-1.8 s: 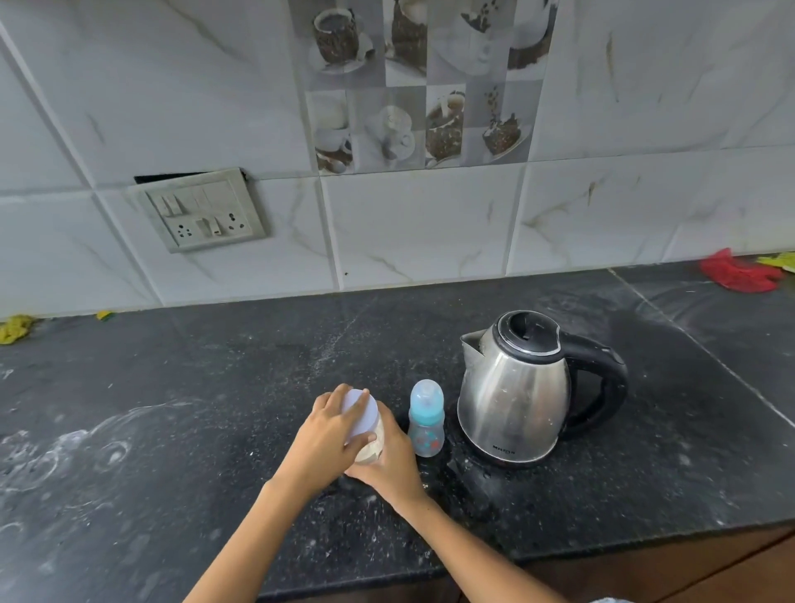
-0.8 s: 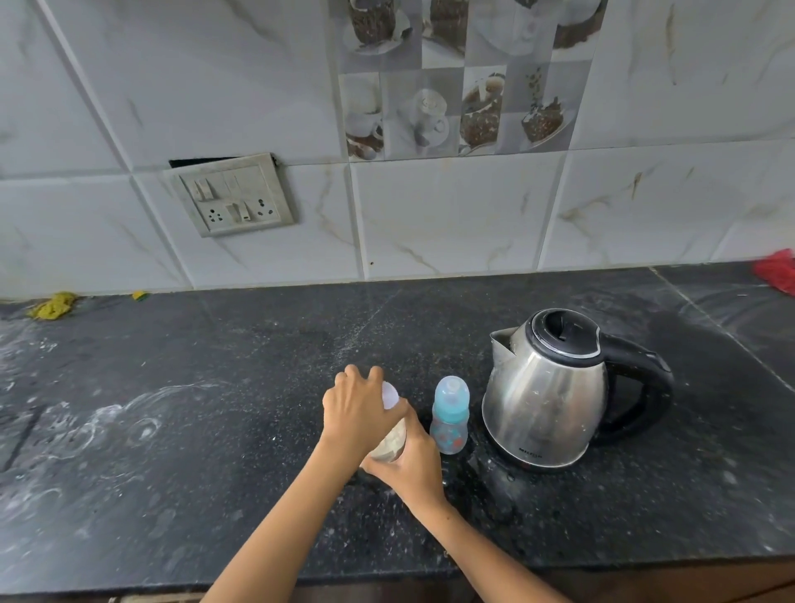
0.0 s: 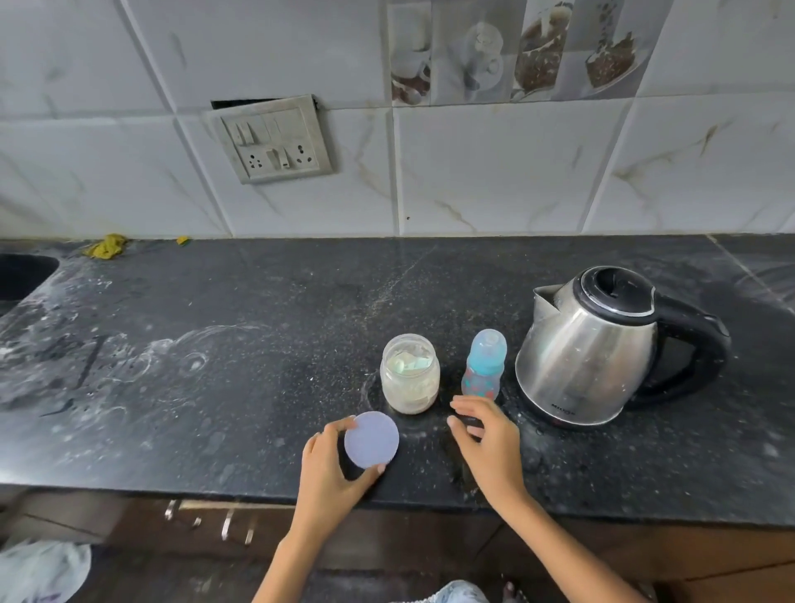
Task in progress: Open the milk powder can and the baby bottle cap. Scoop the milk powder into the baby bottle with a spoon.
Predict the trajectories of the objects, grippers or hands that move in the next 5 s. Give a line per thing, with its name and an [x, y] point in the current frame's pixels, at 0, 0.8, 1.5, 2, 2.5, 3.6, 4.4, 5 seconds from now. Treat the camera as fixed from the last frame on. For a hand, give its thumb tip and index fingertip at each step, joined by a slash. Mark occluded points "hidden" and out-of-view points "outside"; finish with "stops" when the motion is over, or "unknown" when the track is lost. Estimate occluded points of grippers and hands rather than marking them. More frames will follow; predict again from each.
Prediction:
clear jar of milk powder: [410, 377] [410, 377] [410, 377] [410, 377] [410, 377] [410, 377] [426, 379] [427, 385]
translucent baby bottle: [481, 383] [481, 392] [491, 381] [493, 383] [499, 368] [489, 357] stops
blue baby bottle cap with clear dome: [487, 351] [487, 348] [487, 339] [483, 348] [478, 332] [469, 456] stops
left hand: [386, 467]/[358, 424] [486, 369]/[500, 316] [496, 357]/[507, 313] [499, 366]/[502, 320] [498, 351]/[483, 309] [424, 376]/[376, 337] [451, 393]/[419, 346] [456, 401]/[430, 353]
right hand: [453, 420]/[452, 404] [473, 383]/[479, 359] [473, 386]/[484, 356] [461, 397]/[479, 372] [456, 377]/[489, 375] [442, 348]/[438, 341] [451, 369]/[437, 361] [445, 387]/[432, 398]

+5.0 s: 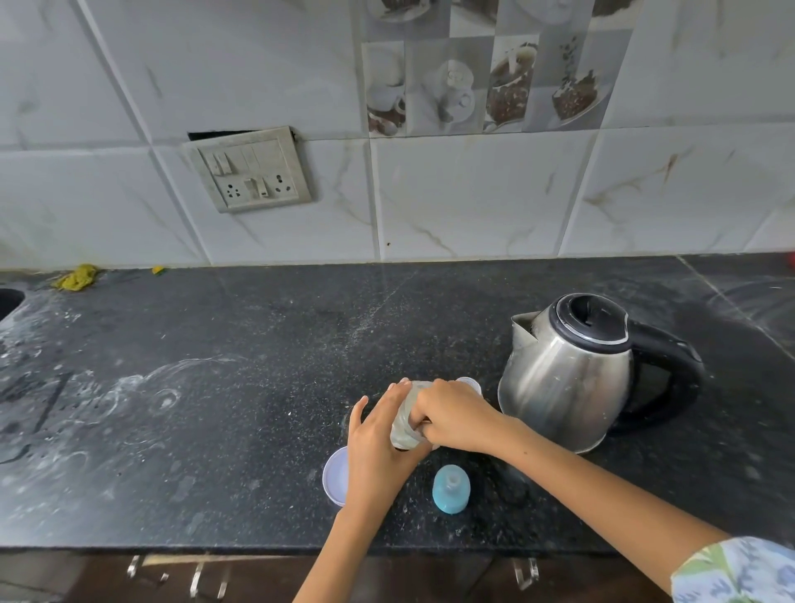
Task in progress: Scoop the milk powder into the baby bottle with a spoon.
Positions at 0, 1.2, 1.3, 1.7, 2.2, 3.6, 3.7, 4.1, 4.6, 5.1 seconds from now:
clear jar of milk powder: [407, 419] [398, 406] stops
translucent baby bottle: [468, 388] [468, 388] [468, 388] [468, 388] [480, 400] [487, 411] [486, 410] [485, 411] [487, 417] [485, 420]
small mint-green measuring scoop: hidden [420, 398] [419, 393] [458, 380] [499, 386] [488, 400] [489, 401] [491, 406] stops
left hand: [437, 435]/[410, 385] [414, 419]/[384, 373] [412, 417]/[382, 370] [443, 425]/[419, 376] [477, 411]/[446, 374] [494, 425]/[469, 375] [490, 427]/[466, 377] [489, 432]/[466, 382] [491, 436]/[466, 385] [491, 437]/[469, 389]
right hand: [426, 420]/[413, 432] [441, 401]/[441, 393] [440, 397]/[439, 390] [483, 392]/[482, 384] [522, 398]/[523, 390] [509, 431]/[501, 414] [509, 423]/[498, 408] [521, 417]/[506, 408] [519, 394]/[518, 386] [530, 418]/[518, 411]

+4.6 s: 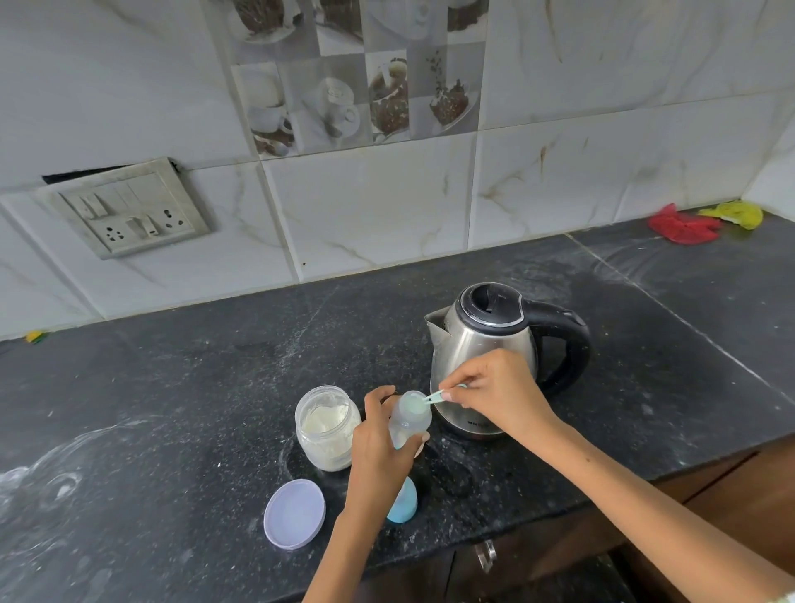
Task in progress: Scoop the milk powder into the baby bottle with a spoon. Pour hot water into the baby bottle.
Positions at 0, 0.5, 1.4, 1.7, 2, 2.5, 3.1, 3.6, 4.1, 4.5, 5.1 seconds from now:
translucent baby bottle: [410, 420] [411, 423] [416, 428] [417, 429] [417, 429] [417, 429] [430, 417] [431, 404] [430, 403] [432, 400] [435, 397]
small mint-green measuring scoop: [430, 399] [426, 403] [429, 389] [368, 394] [334, 416] stops
steel electric kettle with black handle: [486, 349] [486, 349] [486, 349] [486, 349] [486, 349] [486, 349] [494, 361] [522, 353] [536, 357] [536, 353] [544, 345]
left hand: [425, 435]/[394, 391] [426, 436]/[397, 395] [428, 442]/[385, 393] [370, 461]/[352, 438] [359, 479]/[342, 458] [427, 454]/[386, 409] [443, 427]/[413, 405] [442, 422]/[414, 394] [439, 421]/[422, 394] [445, 421]/[428, 388] [449, 417]/[427, 383]
right hand: [442, 389]/[440, 382] [455, 409]/[443, 406] [449, 389]/[444, 382] [385, 391]/[385, 383] [333, 398]/[342, 387] [483, 389]/[483, 377] [537, 337]/[532, 303] [518, 318]/[506, 283] [497, 324]/[479, 297] stops

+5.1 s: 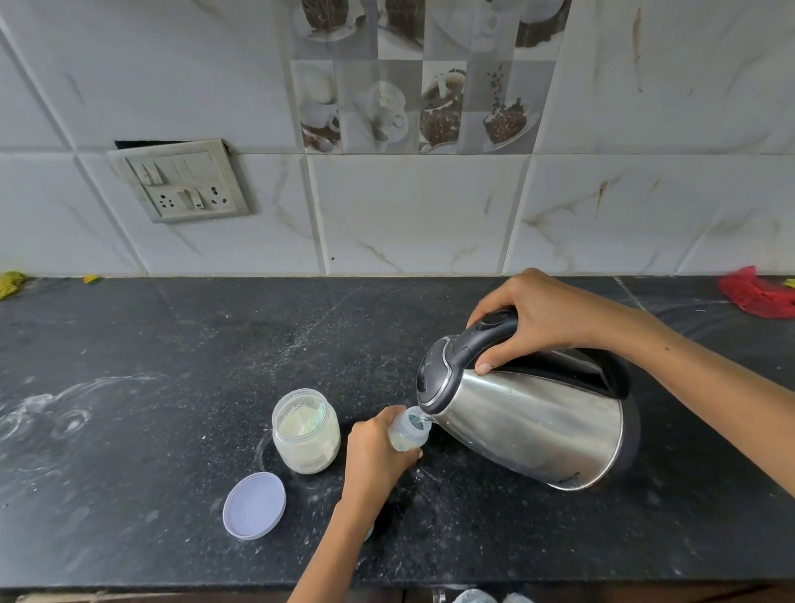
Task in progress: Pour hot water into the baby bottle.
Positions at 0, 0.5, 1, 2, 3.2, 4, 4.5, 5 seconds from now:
translucent baby bottle: [409, 430] [408, 431] [412, 432] [409, 433] [402, 434] [399, 434] [390, 438] [390, 439]
steel electric kettle with black handle: [527, 409] [532, 408] [536, 408] [531, 408] [522, 411] [515, 412] [505, 416] [488, 400]
left hand: [423, 452]/[411, 410] [424, 453]/[411, 409] [425, 452]/[413, 412] [422, 455]/[411, 417] [418, 457]/[407, 416] [414, 459]/[404, 416] [408, 456]/[392, 422] [408, 456]/[390, 425]
right hand: [474, 370]/[466, 340] [475, 369]/[468, 338] [478, 371]/[471, 342] [470, 370]/[461, 341] [470, 372]/[458, 346] [460, 377]/[451, 348] [500, 366]/[487, 327] [529, 379]/[539, 336]

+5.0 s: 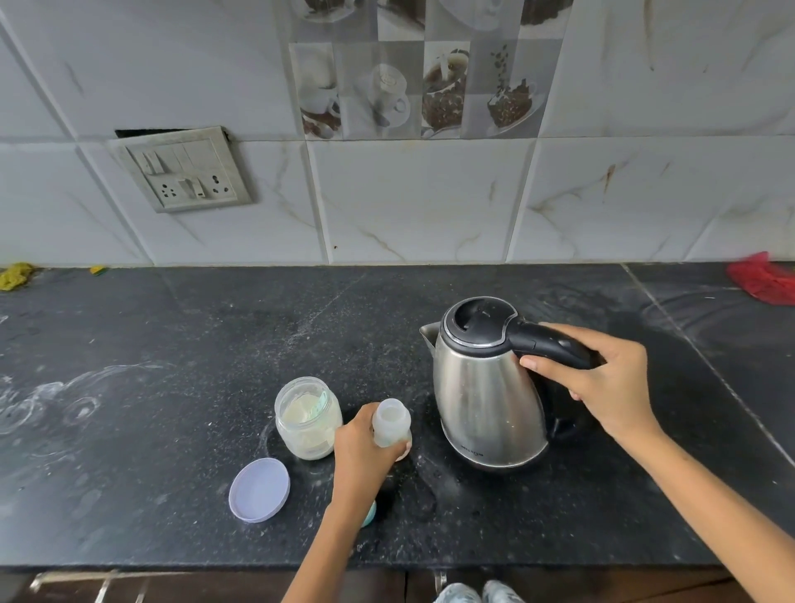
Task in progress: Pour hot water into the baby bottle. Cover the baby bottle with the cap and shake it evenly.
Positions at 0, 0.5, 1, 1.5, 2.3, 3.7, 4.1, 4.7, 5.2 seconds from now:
translucent baby bottle: [391, 426] [390, 426] [392, 430] [392, 430] [387, 431] [368, 443] [361, 442] [357, 450] [358, 451]
blue baby bottle cap with clear dome: [369, 513] [369, 513] [369, 513] [353, 506] [452, 489] [378, 390] [376, 395] [375, 397] [372, 402]
steel electric kettle with black handle: [488, 388] [474, 383] stops
left hand: [409, 443]/[392, 412] [407, 444]/[388, 409] [378, 449]/[356, 411] [320, 492]/[323, 472] [400, 451]/[380, 410] [398, 447]/[387, 412] [394, 447]/[380, 411] [396, 458]/[377, 413] [397, 457]/[378, 416]
right hand: [529, 367]/[540, 324] [521, 375]/[538, 348] [460, 400]/[459, 396] [345, 529]/[345, 476] [434, 507]/[452, 461] [349, 415]/[377, 352] [347, 421]/[385, 361] [370, 441]/[376, 361] [362, 448]/[374, 365]

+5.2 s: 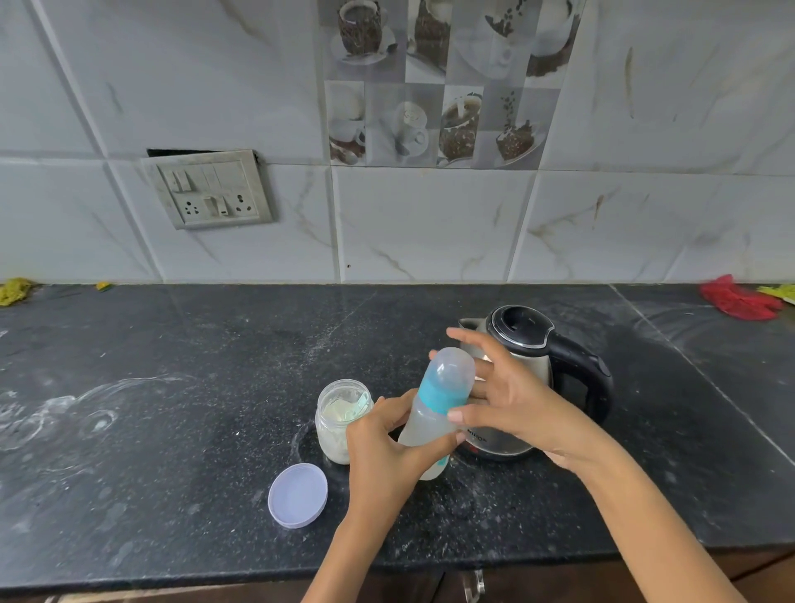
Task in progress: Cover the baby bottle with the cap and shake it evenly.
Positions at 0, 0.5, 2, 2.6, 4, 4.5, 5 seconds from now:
translucent baby bottle: [427, 431] [433, 436] [458, 413] [467, 426] [484, 508] [495, 520] [504, 518]
blue baby bottle cap with clear dome: [447, 379] [454, 382] [432, 346] [449, 337] [517, 432] [521, 440] [531, 442]
left hand: [469, 433]/[451, 394] [473, 434]/[456, 399] [458, 377]/[424, 328] [452, 357]/[449, 329] [417, 527]/[410, 489] stops
right hand: [437, 424]/[437, 352] [424, 420]/[439, 366] [437, 414]/[443, 370] [468, 384]/[416, 389] [504, 471]/[526, 397] [508, 488]/[523, 407] [521, 485]/[533, 409]

